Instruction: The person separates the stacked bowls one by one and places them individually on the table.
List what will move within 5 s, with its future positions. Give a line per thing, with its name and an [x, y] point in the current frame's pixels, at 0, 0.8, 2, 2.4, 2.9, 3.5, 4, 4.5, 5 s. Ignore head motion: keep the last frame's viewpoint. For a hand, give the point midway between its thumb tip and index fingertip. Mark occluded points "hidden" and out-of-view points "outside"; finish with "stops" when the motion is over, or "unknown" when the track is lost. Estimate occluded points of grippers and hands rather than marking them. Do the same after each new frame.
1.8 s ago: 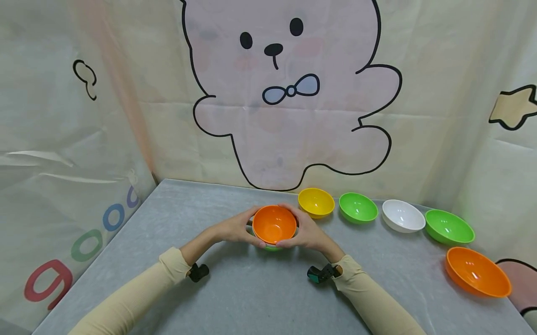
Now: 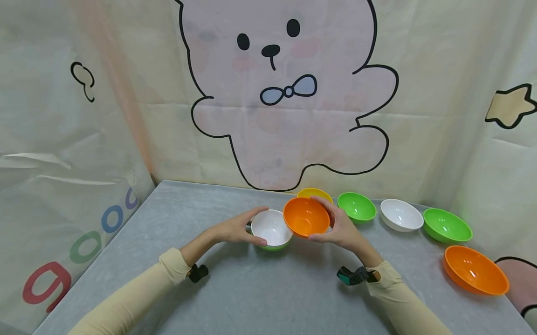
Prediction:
small orange bowl: [306, 218] [319, 225] [345, 235] [354, 240] [371, 244] [395, 247] [406, 251] stops
right hand: [312, 217] [326, 225] [352, 235] [361, 240] [379, 244] [404, 246] [418, 251] [421, 253] [423, 253]

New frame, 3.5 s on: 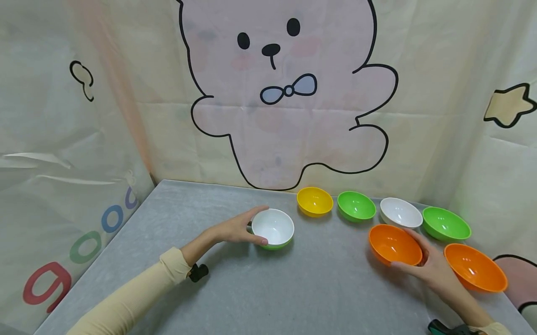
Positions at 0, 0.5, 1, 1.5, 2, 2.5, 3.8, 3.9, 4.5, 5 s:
small orange bowl: [395, 246] [406, 250] [409, 250] stops
right hand: [403, 245] [417, 250] [421, 251] [422, 251] [422, 246] [421, 238] [363, 212] [356, 210] [322, 206] [304, 213]

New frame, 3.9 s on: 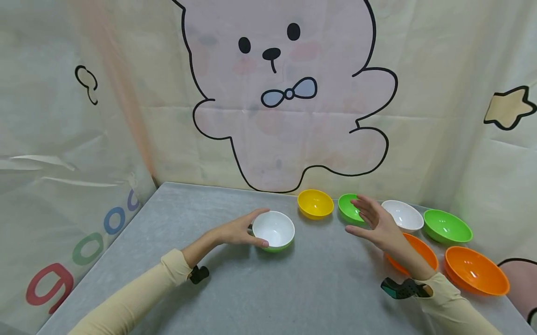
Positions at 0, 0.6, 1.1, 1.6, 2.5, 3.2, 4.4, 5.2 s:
white bowl: [274, 229] [274, 229] [274, 229] [274, 229] [273, 229] [273, 229] [279, 220] [296, 218]
green bowl: [274, 248] [275, 248] [275, 248] [274, 248] [272, 248] [271, 249] [270, 243] [270, 233]
right hand: [356, 212] [322, 208] [304, 215] [293, 220] [283, 229] [279, 229] [285, 221] [303, 219]

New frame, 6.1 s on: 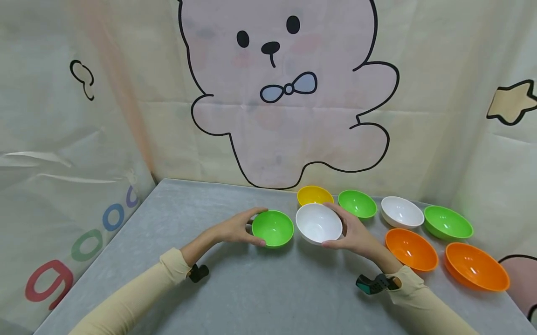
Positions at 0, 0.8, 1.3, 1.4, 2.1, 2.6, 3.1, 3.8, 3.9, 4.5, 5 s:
white bowl: [319, 223] [331, 232] [339, 235] [340, 236] [351, 237] stops
right hand: [326, 224] [338, 231] [347, 235] [349, 235] [359, 236] stops

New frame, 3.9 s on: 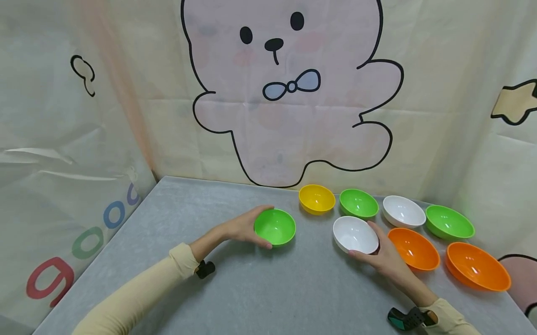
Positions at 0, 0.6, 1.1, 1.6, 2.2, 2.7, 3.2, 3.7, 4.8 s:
green bowl: [275, 227] [277, 227] [278, 226] [288, 226] [299, 227] [306, 228] [309, 228] [312, 229] hidden
left hand: [276, 226] [277, 226] [279, 225] [290, 225] [299, 226] [307, 227] [311, 227] [313, 228] unknown

